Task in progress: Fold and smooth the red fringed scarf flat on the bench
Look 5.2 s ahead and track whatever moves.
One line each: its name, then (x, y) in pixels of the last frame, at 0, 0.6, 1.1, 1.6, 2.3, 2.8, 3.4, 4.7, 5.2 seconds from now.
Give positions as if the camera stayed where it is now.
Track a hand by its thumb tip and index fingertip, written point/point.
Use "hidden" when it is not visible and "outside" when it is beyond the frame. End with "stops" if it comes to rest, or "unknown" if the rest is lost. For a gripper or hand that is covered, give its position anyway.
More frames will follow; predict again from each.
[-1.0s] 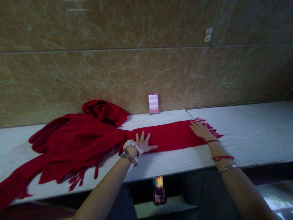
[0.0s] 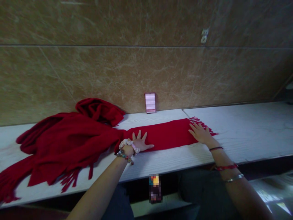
left hand: (154, 146)/(146, 133) (146, 151)/(151, 148) (145, 145)/(148, 147) (143, 149)/(148, 151) (135, 152)/(144, 150) (145, 150)/(152, 149) (145, 154)/(153, 153) (151, 143)/(153, 139) (144, 133)/(141, 129)
right hand: (190, 130)/(190, 124) (163, 150)/(158, 146) (163, 145)/(162, 147) (163, 148)/(159, 149) (163, 150)/(159, 150) (164, 150)/(159, 150) (163, 151)/(157, 151) stops

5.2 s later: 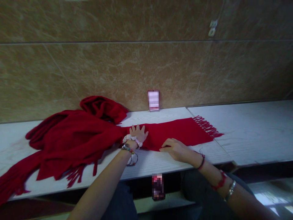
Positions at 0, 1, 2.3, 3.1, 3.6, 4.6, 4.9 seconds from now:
left hand: (147, 132)/(144, 127) (156, 133)/(152, 126) (151, 132)/(148, 126) (151, 132)/(148, 126) (151, 132)/(149, 126) (154, 140)/(152, 131) (149, 140)/(150, 133)
right hand: (166, 150)/(159, 151) (166, 150)/(159, 151) (189, 123)/(186, 119) (160, 130)/(156, 125) (191, 119)/(188, 116) (183, 132)/(178, 126) (195, 127)/(192, 122)

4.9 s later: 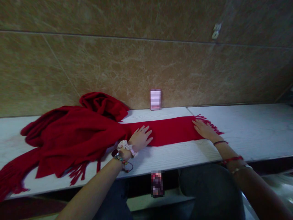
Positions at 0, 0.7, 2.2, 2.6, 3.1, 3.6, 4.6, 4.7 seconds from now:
red fringed scarf: (157, 131) (155, 131) (157, 126) (159, 126) (161, 126) (160, 126) (157, 126) (157, 126)
left hand: (152, 138)/(152, 132) (132, 143)/(147, 134) (145, 129)/(150, 119) (155, 134)/(157, 130) (155, 129)/(156, 129) (152, 133)/(154, 128) (141, 133)/(142, 126) (134, 134)/(139, 127)
right hand: (196, 126)/(192, 122) (174, 136)/(169, 130) (173, 129)/(167, 122) (172, 129)/(167, 123) (172, 131)/(166, 126) (171, 131)/(167, 129) (172, 130)/(168, 131) (172, 131)/(169, 131)

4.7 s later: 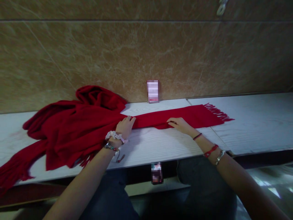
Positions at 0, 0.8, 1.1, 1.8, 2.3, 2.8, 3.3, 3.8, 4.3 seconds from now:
red fringed scarf: (154, 119) (153, 119) (153, 120) (154, 121) (154, 123) (156, 123) (155, 125) stops
left hand: (131, 127)/(136, 120) (131, 130)/(135, 120) (120, 110)/(125, 110) (142, 128)/(147, 127) (143, 135)/(147, 133) (146, 120)/(150, 121) (146, 140)/(148, 136) (145, 138)/(147, 138) (145, 141)/(148, 140)
right hand: (169, 123)/(166, 124) (169, 125)/(165, 125) (169, 126)/(165, 126) (168, 128)/(166, 129) (168, 132)/(164, 133) (168, 131)/(164, 133) (171, 135)/(168, 137) stops

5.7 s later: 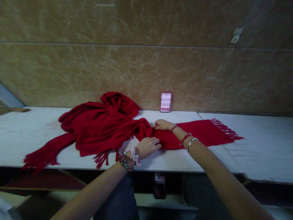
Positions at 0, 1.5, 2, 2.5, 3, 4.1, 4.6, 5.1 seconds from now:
left hand: (157, 147)/(158, 147) (155, 143)/(156, 143) (150, 144)/(159, 144) (157, 150)/(163, 148) (163, 149)/(161, 144) (159, 144)/(160, 146) (161, 144)/(162, 146) (160, 149)/(167, 148)
right hand: (155, 129)/(155, 128) (172, 144)/(167, 143) (175, 140)/(173, 143) (177, 146)/(172, 148) (175, 142)/(175, 146) (179, 144)/(175, 145) (177, 143)/(177, 145) (177, 148)/(173, 148)

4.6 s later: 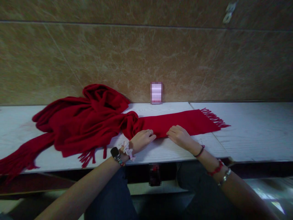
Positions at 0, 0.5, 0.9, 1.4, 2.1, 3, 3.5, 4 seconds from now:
red fringed scarf: (156, 125) (155, 126) (156, 126) (156, 123) (158, 126) (162, 128) stops
left hand: (152, 137)/(153, 139) (151, 142)/(159, 141) (155, 140)/(157, 138) (151, 137)/(162, 135) (153, 126)/(151, 121) (160, 127)/(158, 120) stops
right hand: (168, 135)/(168, 137) (168, 140)/(164, 140) (168, 141)/(162, 140) (167, 140)/(162, 140) (167, 141)/(163, 141) (165, 123)/(164, 115) (168, 130)/(165, 122) (173, 127)/(172, 118)

